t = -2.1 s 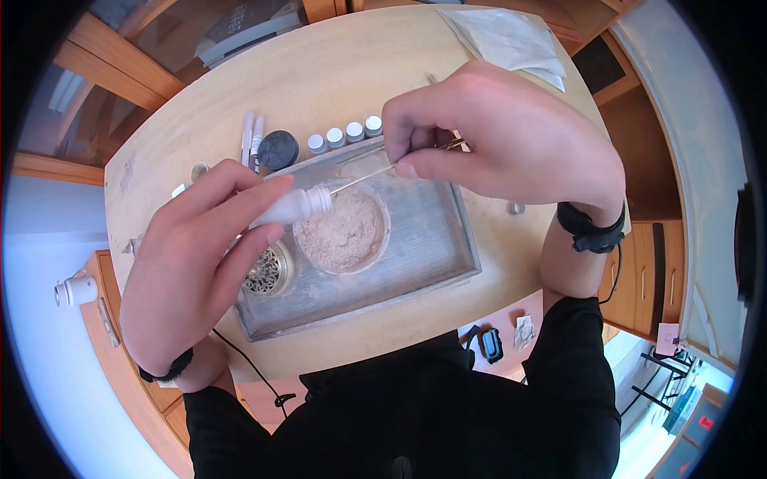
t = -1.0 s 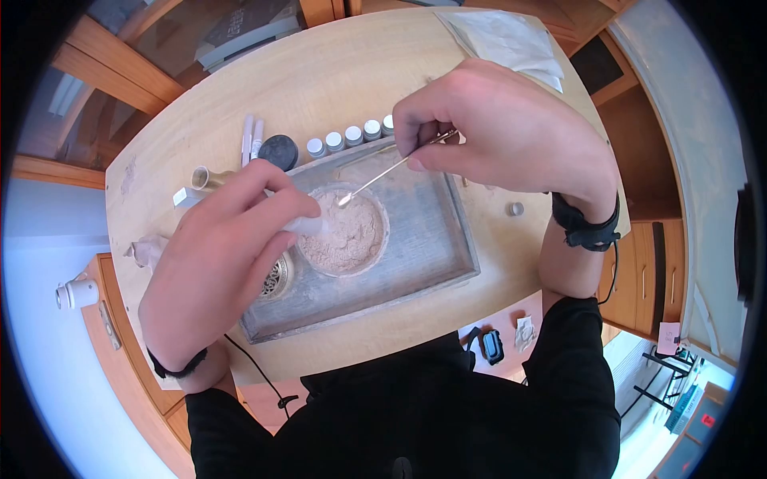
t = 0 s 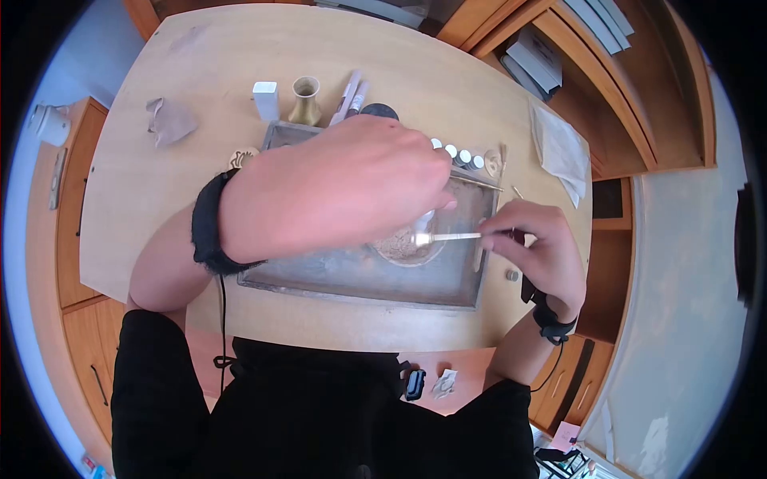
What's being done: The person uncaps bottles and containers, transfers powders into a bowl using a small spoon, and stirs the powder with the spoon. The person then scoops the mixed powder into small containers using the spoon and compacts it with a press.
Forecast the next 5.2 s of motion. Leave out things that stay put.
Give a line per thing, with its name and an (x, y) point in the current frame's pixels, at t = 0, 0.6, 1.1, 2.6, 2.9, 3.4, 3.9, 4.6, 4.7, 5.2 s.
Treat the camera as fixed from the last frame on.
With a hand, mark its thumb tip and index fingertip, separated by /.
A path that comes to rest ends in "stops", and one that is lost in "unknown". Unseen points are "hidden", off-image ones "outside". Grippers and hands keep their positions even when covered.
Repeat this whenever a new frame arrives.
long gold spoon: (472, 236) (470, 238) (486, 200) (468, 238) (488, 249) (491, 198) (506, 201) (464, 199) (467, 200) (472, 203)
small frosted bottle: (425, 218) (418, 222) (430, 182) hidden (432, 223) (437, 208) (442, 189) (443, 179) (437, 177) (431, 173)
left hand: (435, 206)/(400, 179) (432, 199)/(385, 179) (411, 196)/(400, 168) (429, 222)/(411, 187) (421, 211)/(408, 183) (419, 207)/(437, 187) (396, 177)/(416, 160) (400, 173)/(433, 150) (390, 176)/(422, 153) (390, 170)/(429, 155)
right hand: (484, 240)/(481, 229) (476, 241)/(474, 229) (497, 215)/(493, 207) (477, 244)/(477, 237) (497, 253)/(494, 247) (489, 215)/(490, 212) (516, 205)/(517, 201) (483, 207)/(484, 201) (494, 213)/(497, 203) (518, 284)/(526, 272)

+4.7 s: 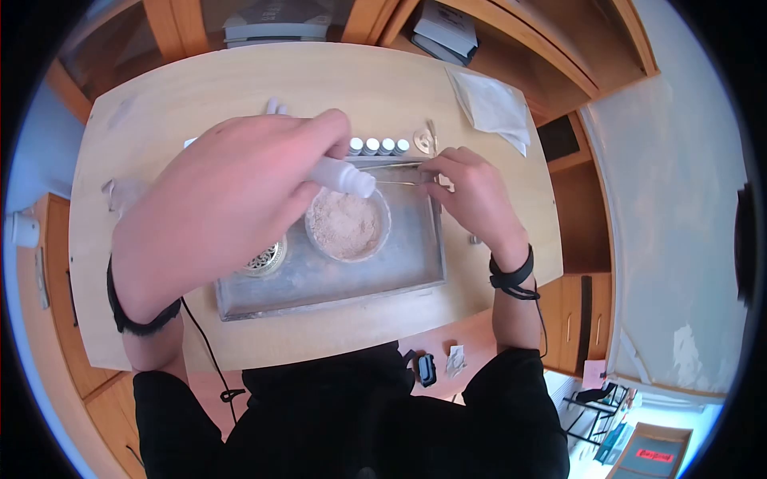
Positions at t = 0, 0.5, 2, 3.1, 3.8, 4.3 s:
small frosted bottle: (340, 176) (337, 174) (338, 141) (346, 140) (345, 150) (361, 149)
silver screw cap: (475, 239) (475, 239) (389, 130) (388, 137) (383, 146) (407, 144)
left hand: (300, 189)/(320, 160) (300, 184)/(330, 159) (316, 160)/(333, 130) (314, 163)/(320, 140) (326, 168)/(314, 161) (337, 173)/(335, 163)
right hand: (430, 187)/(430, 177) (482, 245)/(487, 232) (395, 139)/(388, 115) (384, 148)/(374, 124) (380, 149)/(369, 127) (396, 153)/(386, 121)

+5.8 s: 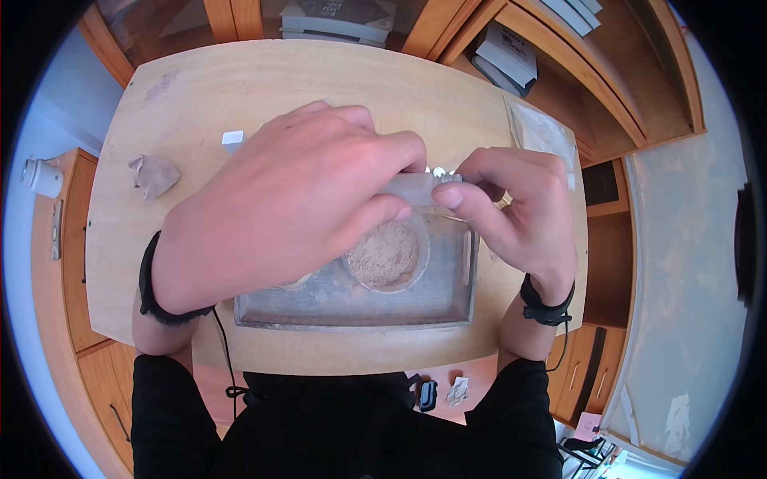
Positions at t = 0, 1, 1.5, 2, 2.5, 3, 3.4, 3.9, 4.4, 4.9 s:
small frosted bottle: (413, 189) (415, 192) (418, 195) (421, 199) (422, 195) (425, 184) (510, 133) (467, 176) (466, 180) (459, 181)
silver screw cap: (452, 182) (451, 193) (450, 192) (454, 203) (453, 193) (460, 179) (537, 138) (477, 174) (470, 176) hidden
right hand: (427, 201)/(455, 188) (439, 208)/(440, 140) (443, 209)/(440, 122) (447, 211)/(437, 154) (444, 200)/(433, 138) (442, 195)/(461, 184) (527, 148)/(534, 131) (473, 185)/(479, 174) (462, 190)/(468, 178) (455, 189)/(458, 166)

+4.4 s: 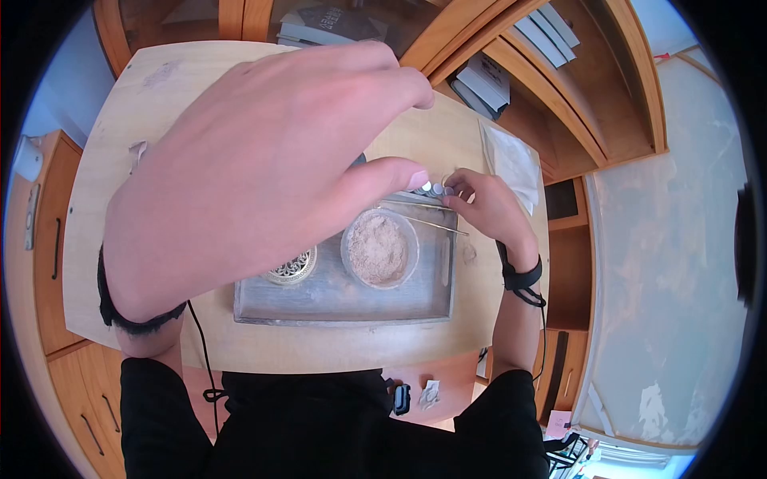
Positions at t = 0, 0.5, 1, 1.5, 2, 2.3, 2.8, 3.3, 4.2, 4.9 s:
small frosted bottle with label: (436, 193) (436, 193) (449, 180) (448, 181) (418, 173) (414, 173) (395, 173) (405, 167) (408, 162) (391, 151)
silver screw cap: (437, 188) (437, 188) (464, 175) (472, 171) (454, 162) (454, 170) (431, 171) (441, 165) (446, 161) (508, 263)
left hand: (390, 167)/(399, 104) (384, 171)/(393, 108) (387, 176)/(392, 116) (412, 215)/(418, 167) (423, 207)/(415, 178) (416, 197)/(416, 166) (388, 200)/(390, 178) (409, 188)/(406, 170) (407, 177)/(382, 155) (365, 171)/(378, 139)
right hand: (445, 200)/(450, 190) (440, 198)/(443, 179) (461, 184)/(466, 173) (463, 183)/(470, 159) (445, 180)/(455, 175) (440, 190)/(449, 181) (425, 192)/(433, 166) (421, 188)/(432, 160) (438, 175)/(443, 152) (503, 270)/(509, 266)

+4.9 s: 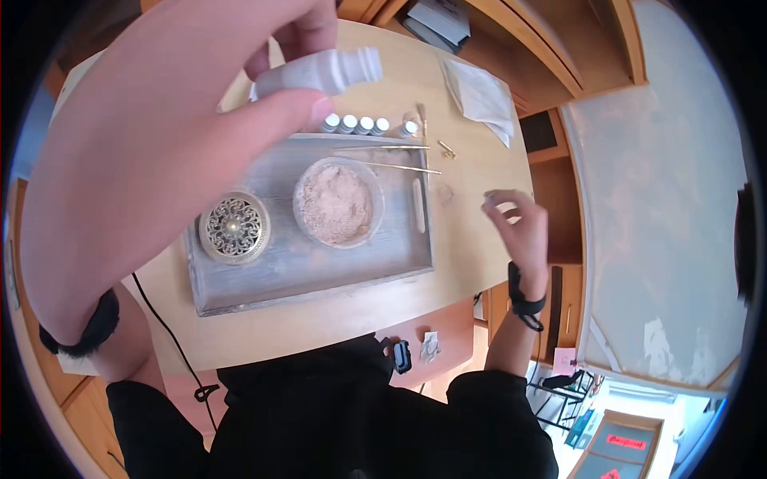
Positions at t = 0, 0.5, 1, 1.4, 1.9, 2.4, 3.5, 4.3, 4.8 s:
long gold spoon: (401, 168) (401, 168) (400, 169) (410, 146) (467, 83) (498, 54) (509, 46) (500, 74) (413, 133)
small frosted bottle with label: (314, 75) (316, 79) (306, 76) (314, 91) (323, 110) (328, 85) (345, 67) (338, 97) (338, 127)
silver screw cap: (490, 199) (460, 219) stops
left hand: (279, 104)/(290, 62) (286, 103)/(299, 55) (276, 107)/(286, 64) (308, 140)/(316, 92) (298, 126)/(311, 93) (311, 103)/(315, 75) (332, 94)/(338, 55) (317, 125)/(333, 81) (322, 145)/(336, 113)
right hand: (486, 206)/(492, 201) (465, 219)/(473, 212) (431, 181)/(435, 171) (436, 141)/(439, 134) (523, 58)/(491, 60) (546, 58)/(514, 51) (536, 70)/(505, 51) (488, 92)/(476, 78) (411, 153)/(406, 134)

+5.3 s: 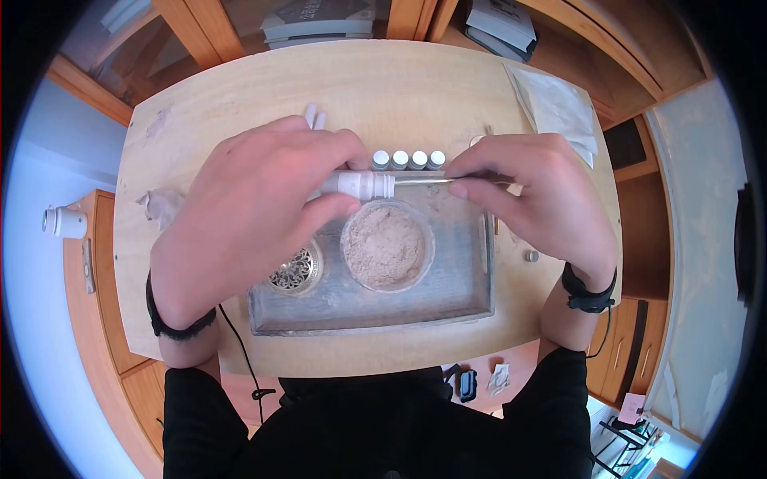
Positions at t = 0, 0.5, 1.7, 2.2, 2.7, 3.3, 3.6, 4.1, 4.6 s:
long gold spoon: (440, 180) (436, 171) (435, 180) (463, 191) (431, 189) (465, 203) (456, 201) (462, 204) (444, 206)
small frosted bottle with label: (357, 184) (350, 175) (353, 180) (350, 196) (357, 197) (351, 214) (347, 210) (346, 209) (352, 207)
left hand: (341, 204)/(348, 172) (333, 194)/(343, 157) (336, 203)/(350, 165) (328, 214)/(341, 184) (336, 219)/(350, 183) (336, 230)/(344, 204) (332, 231)/(340, 199) (329, 227)/(338, 196) (333, 228)/(344, 194)
right hand: (461, 187)/(460, 177) (454, 179)/(455, 167) (457, 186)/(457, 178) (490, 189)/(489, 186) (447, 191)/(449, 178) (481, 206)/(481, 199) (471, 204)/(476, 196) (480, 208)/(482, 199) (462, 209)/(464, 202)

